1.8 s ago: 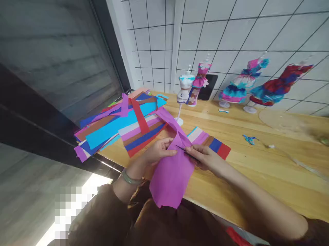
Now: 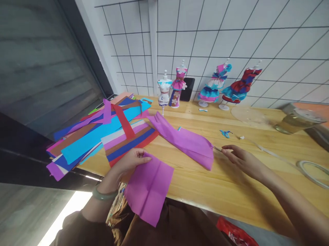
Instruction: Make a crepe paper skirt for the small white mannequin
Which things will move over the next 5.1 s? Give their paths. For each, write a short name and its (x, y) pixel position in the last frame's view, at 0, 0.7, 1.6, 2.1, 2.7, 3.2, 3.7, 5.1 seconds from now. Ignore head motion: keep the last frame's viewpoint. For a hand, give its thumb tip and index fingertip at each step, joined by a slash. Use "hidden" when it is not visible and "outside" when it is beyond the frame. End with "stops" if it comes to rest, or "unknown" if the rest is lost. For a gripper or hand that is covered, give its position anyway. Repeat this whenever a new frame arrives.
square purple crepe paper piece: (150, 188) (179, 191) (172, 172) (122, 133) (116, 129) (173, 154) (214, 169) (221, 173)
long purple crepe paper strip: (185, 141) (185, 141) (197, 154) (136, 110) (130, 112) (140, 106) stops
black and yellow thread snips: (222, 152) (225, 180) (250, 157) (250, 157) (249, 156) (266, 162) stops
left hand: (152, 160)/(151, 159) (193, 171)/(197, 172) (182, 149)/(184, 150) (126, 108)/(127, 107) (116, 113)/(114, 111) (189, 130)/(188, 131) (210, 152)/(207, 146) (205, 163)/(197, 164)
right hand: (224, 151)/(222, 150) (224, 185)/(211, 172) (251, 165)/(254, 161) (250, 164)/(253, 159) (253, 163)/(254, 158) (232, 148)/(225, 136) (220, 145)/(213, 148) (217, 146)/(218, 151)

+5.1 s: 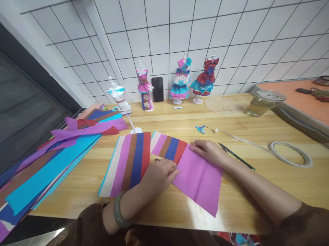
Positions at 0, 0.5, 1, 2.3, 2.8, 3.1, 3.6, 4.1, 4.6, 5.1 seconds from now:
square purple crepe paper piece: (199, 178) (201, 182) hidden (197, 175) (199, 179) (199, 180) (202, 184) (195, 185) (193, 183) (191, 179)
large striped crepe paper sheet: (129, 163) (116, 157) (90, 148) (79, 154) (79, 165) stops
small striped crepe paper piece: (168, 147) (168, 147) (168, 147) (168, 147) (168, 147) (168, 147) (160, 150) (156, 151) (155, 149) (154, 147)
left hand: (179, 172)/(173, 174) (127, 162)/(121, 149) (75, 159)/(82, 154) (81, 162)/(85, 156) (85, 169)/(79, 175) (142, 161)/(143, 152) (166, 177)/(166, 154) (179, 175)/(178, 157) (176, 175)/(178, 160) (174, 170)/(176, 153)

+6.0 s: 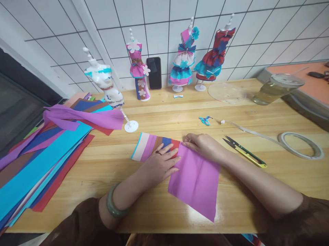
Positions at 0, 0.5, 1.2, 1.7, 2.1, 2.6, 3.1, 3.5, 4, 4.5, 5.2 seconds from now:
right hand: (184, 143)/(186, 144) (185, 142)/(187, 144) (184, 142)/(186, 144) (184, 142)/(189, 140) (184, 142)/(191, 141) (184, 143)/(191, 141) (184, 142)/(190, 140) (184, 142)/(190, 140) (185, 142)/(190, 140) (186, 150)/(181, 146) (185, 150)/(181, 147)

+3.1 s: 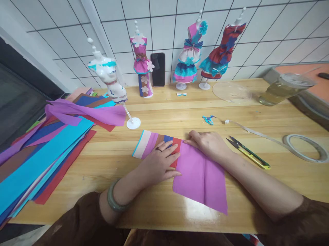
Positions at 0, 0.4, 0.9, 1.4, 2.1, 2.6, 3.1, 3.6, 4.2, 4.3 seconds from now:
right hand: (186, 141)/(193, 139) (187, 141)/(192, 139) (188, 140)/(193, 139) (189, 149)/(183, 144) stops

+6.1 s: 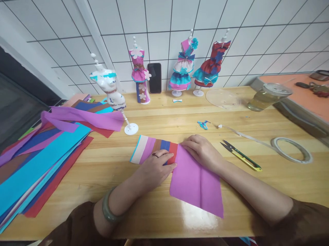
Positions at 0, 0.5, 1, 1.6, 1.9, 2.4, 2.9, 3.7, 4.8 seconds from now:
small striped crepe paper piece: (154, 150) (154, 151) (153, 151) (146, 150) stops
white double-sided tape roll: (291, 150) (291, 150) (291, 150) (291, 150) (291, 150) (253, 139) (219, 141) stops
left hand: (171, 170)/(176, 167) (171, 170)/(176, 166) (172, 169)/(176, 165) (165, 157)/(166, 150) (165, 157)/(168, 150) (168, 159)/(173, 153) (175, 158)/(176, 151) (174, 163)/(173, 149) (170, 167)/(177, 154)
right hand: (186, 147)/(181, 145) (185, 150)/(178, 148) (185, 151)/(178, 148) (234, 131)/(233, 132) (235, 128)/(235, 128) (214, 130)/(209, 129) (192, 160)/(180, 157) (187, 158)/(180, 145) (192, 143)/(190, 145)

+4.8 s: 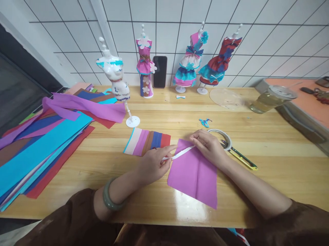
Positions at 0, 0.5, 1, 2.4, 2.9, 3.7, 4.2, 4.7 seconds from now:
square purple crepe paper piece: (194, 173) (194, 173) (194, 173) (194, 173) (194, 173) (194, 173) (186, 175) (182, 184)
left hand: (170, 160)/(177, 148) (168, 158)/(175, 146) (165, 155)/(174, 144) (118, 217)/(119, 209) unknown
right hand: (192, 139)/(190, 141) (202, 140)/(196, 132) (208, 140)/(201, 130) (171, 205)/(166, 194) unknown

